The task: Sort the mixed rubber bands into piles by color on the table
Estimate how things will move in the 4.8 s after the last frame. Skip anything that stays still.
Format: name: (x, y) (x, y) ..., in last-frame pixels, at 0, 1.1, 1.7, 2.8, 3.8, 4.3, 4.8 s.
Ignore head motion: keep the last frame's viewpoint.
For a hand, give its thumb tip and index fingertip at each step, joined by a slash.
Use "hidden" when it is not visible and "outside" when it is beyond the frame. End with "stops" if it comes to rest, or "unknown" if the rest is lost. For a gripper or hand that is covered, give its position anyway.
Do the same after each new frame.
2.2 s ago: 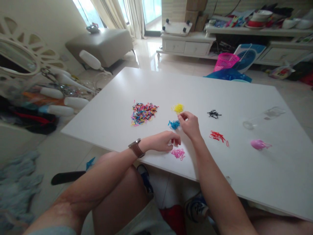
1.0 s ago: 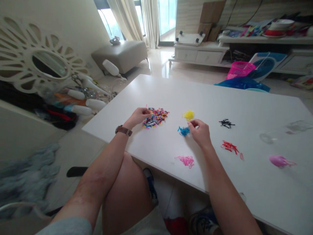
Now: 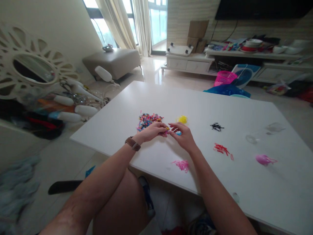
small bunch of mixed rubber bands: (166, 129) (169, 131) (170, 131) (169, 133) (167, 130) (170, 133) (171, 138)
yellow rubber band: hidden (175, 127) (184, 118) hidden hidden hidden hidden
left hand: (169, 130)/(168, 131) (173, 127)/(170, 127) (173, 127)/(172, 128) (176, 129)/(175, 130) (172, 125)/(171, 125) (174, 128)/(174, 129) (175, 134)/(176, 133)
right hand: (170, 131)/(168, 126) (176, 125)/(178, 125) (184, 117)/(185, 117) (174, 128)/(174, 127) (177, 131)/(178, 132) (176, 131)/(175, 129) (179, 138)/(174, 139)

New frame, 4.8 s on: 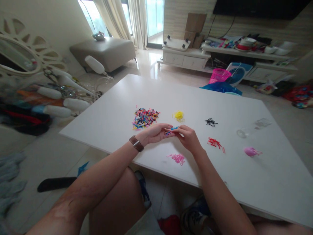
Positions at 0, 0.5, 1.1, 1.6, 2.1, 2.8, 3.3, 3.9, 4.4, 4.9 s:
small bunch of mixed rubber bands: (168, 133) (171, 137) (171, 138) (173, 141) (174, 141) (174, 143) (175, 144) hidden hidden hidden
pink rubber band: hidden (183, 140) (182, 155) hidden hidden hidden hidden hidden hidden hidden
black rubber band: hidden hidden hidden (174, 140) (207, 122) hidden hidden hidden hidden hidden
left hand: (172, 129)/(173, 127) (173, 140)/(179, 135) (175, 131)/(179, 135) (179, 132)/(182, 139) (178, 136)/(182, 138) (176, 146)/(183, 140) (176, 147)/(183, 139) (172, 128)/(182, 124) (151, 117)/(149, 115) (141, 105)/(140, 107)
right hand: (175, 133)/(171, 133) (186, 142)/(183, 144) (185, 156)/(181, 154) (175, 141)/(173, 142) (209, 124)/(208, 124) (178, 146)/(175, 146) (179, 145)/(179, 148) (179, 153)/(179, 157) (172, 131)/(171, 133) (172, 126)/(171, 129)

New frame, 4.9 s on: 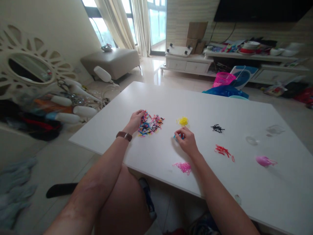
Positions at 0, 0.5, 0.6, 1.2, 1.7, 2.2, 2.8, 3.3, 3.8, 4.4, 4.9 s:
handful of mixed rubber bands: (143, 116) (142, 118) (143, 118) (158, 126) (166, 134) (178, 139) (189, 152) stops
red rubber band: hidden hidden hidden hidden (169, 132) (213, 138) hidden hidden hidden hidden hidden
red rubber band: hidden hidden hidden hidden hidden hidden hidden hidden (195, 154) (217, 146) hidden
left hand: (146, 112)/(145, 114) (142, 116)/(143, 113) (143, 116)/(144, 113) (158, 122)/(161, 123) (168, 129)/(169, 131) (177, 132)/(182, 137) (188, 145)/(192, 149) (189, 148)/(191, 149) (192, 149)/(194, 152) (191, 148)/(193, 150) (190, 147)/(193, 151)
right hand: (177, 133)/(176, 137) (175, 134)/(175, 138) (175, 134)/(175, 138) (165, 130)/(164, 128) (169, 132)/(167, 134) (214, 138)/(213, 139) (196, 158)/(194, 155) (195, 158)/(191, 158) (196, 155)/(195, 156) (218, 146)/(217, 148) (207, 153)/(206, 156)

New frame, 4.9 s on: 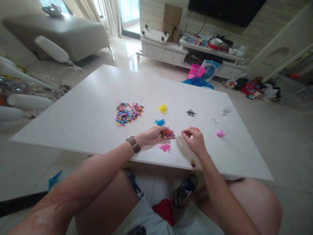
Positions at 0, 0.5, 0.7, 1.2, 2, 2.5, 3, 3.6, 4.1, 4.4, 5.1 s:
blue rubber band: hidden hidden (174, 128) (168, 121) hidden hidden hidden hidden hidden hidden hidden
red rubber band: hidden hidden hidden hidden hidden (172, 134) (199, 129) hidden hidden hidden hidden
right hand: (183, 133)/(182, 135) (171, 134)/(171, 136) (176, 129)/(176, 131) (168, 118)/(168, 122) (169, 134)/(168, 133) (173, 136)/(173, 137) (200, 128)/(199, 130) (170, 136)/(169, 135) (172, 133)/(171, 134) (171, 133)/(170, 134) (174, 129)/(174, 130)

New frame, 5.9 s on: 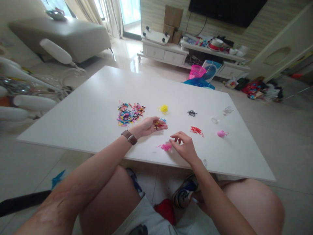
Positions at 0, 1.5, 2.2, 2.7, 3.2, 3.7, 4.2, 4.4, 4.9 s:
handful of mixed rubber bands: (158, 124) (165, 135) (166, 136) (165, 132) (166, 133) (166, 134) (166, 135) (165, 134) (158, 124)
red rubber band: hidden (170, 134) (175, 131) (196, 128) hidden hidden hidden hidden hidden
red rubber band: hidden hidden hidden hidden hidden hidden hidden (168, 135) (162, 142)
left hand: (160, 119)/(164, 121) (169, 137)/(174, 134) (168, 135)/(175, 132) (167, 132)/(173, 129) (168, 133)/(174, 129) (168, 135)/(175, 129) (169, 135)/(174, 130) (169, 135)/(174, 131) (160, 125)/(165, 118)
right hand: (171, 140)/(170, 139) (171, 135)/(171, 137) (174, 131)/(176, 133) (198, 128)/(199, 128) (171, 132)/(171, 133) (173, 134)/(172, 136) (171, 137)/(169, 138) (170, 137)/(168, 138) (169, 139)/(165, 140)

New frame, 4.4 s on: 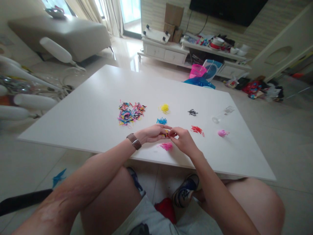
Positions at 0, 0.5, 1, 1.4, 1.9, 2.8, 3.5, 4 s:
handful of mixed rubber bands: (166, 134) (159, 123) (160, 124) (160, 124) (163, 127) stops
red rubber band: (169, 134) (163, 141) (161, 142) (193, 127) hidden hidden hidden hidden
black rubber band: hidden hidden hidden hidden hidden hidden (163, 129) (177, 118)
left hand: (170, 134)/(175, 131) (161, 124)/(166, 118) (162, 124)/(167, 118) (162, 124)/(168, 119) (164, 124)/(170, 123) (166, 125)/(170, 125) (167, 122)/(167, 124) (166, 125)/(169, 125)
right hand: (171, 136)/(169, 138) (169, 139)/(166, 139) (166, 140)/(163, 144) (195, 127)/(194, 128) (188, 128)/(187, 127) (175, 128)/(173, 129) (164, 130)/(163, 128) (178, 121)/(179, 118)

